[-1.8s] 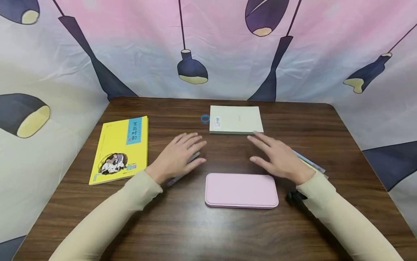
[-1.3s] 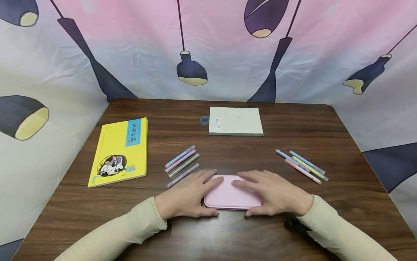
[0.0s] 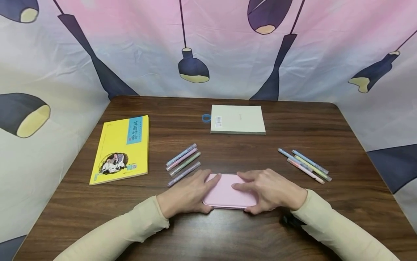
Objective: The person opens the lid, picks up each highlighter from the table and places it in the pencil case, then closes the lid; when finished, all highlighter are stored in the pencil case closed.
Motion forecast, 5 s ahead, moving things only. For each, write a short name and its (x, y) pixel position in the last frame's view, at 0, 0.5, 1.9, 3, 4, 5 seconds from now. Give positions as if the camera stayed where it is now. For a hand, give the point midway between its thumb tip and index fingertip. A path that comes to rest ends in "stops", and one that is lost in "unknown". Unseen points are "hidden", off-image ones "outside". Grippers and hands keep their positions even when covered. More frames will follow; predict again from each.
pink pencil case: (237, 191) (237, 191) (239, 176) stops
right hand: (235, 199) (236, 193) (238, 147) (261, 149) (306, 172) (302, 176)

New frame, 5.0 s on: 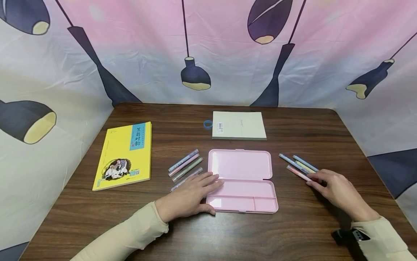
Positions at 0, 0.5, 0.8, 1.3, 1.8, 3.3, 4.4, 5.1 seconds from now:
pink highlighter: (304, 177) (305, 177) (303, 175) (287, 174) (256, 178) (232, 185) stops
right hand: (303, 181) (303, 180) (301, 178) (283, 176) (250, 180) (226, 187) (229, 189) (272, 176)

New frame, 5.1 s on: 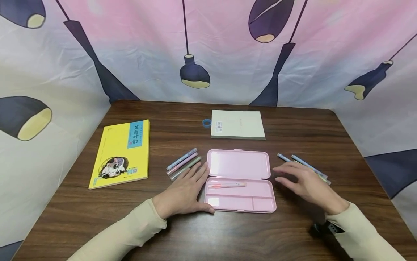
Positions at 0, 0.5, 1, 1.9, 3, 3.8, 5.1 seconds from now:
blue highlighter: (288, 161) (288, 161) (288, 161) (293, 165) (292, 167) (287, 164) (233, 189)
right hand: (271, 176) (292, 166) (295, 167) (291, 167) (290, 170) (284, 167) (230, 191)

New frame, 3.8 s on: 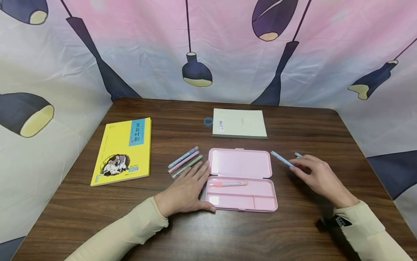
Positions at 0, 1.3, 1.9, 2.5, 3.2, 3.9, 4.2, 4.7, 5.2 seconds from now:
blue highlighter: (289, 164) (234, 188) (234, 188) (232, 187) stops
right hand: (286, 166) (231, 190) (229, 190) (228, 190) (227, 190) (248, 179) (286, 168) (323, 175) (321, 179)

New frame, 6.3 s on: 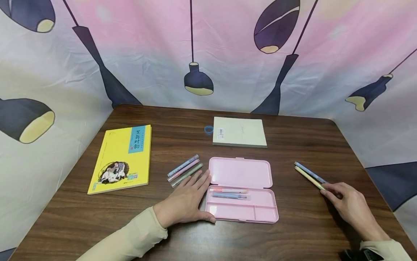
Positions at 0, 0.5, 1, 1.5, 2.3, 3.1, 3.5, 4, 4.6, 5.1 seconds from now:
yellow highlighter: (313, 181) (303, 177) (277, 171) (252, 179) (232, 196) (230, 198) stops
right hand: (318, 190) (307, 184) (281, 177) (257, 184) (238, 200) (236, 201) (235, 201) (235, 202) (241, 199) (275, 181)

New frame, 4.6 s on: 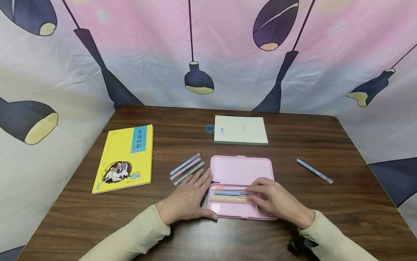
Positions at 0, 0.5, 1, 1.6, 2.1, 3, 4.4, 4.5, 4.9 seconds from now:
blue highlighter: (315, 171) (315, 171) (315, 171) (315, 171) (313, 169) (309, 171) (248, 180) (246, 181) (236, 187)
right hand: (242, 197) (276, 178) (309, 169) (316, 174) (315, 176) (316, 177) (256, 181) (251, 182) (239, 189)

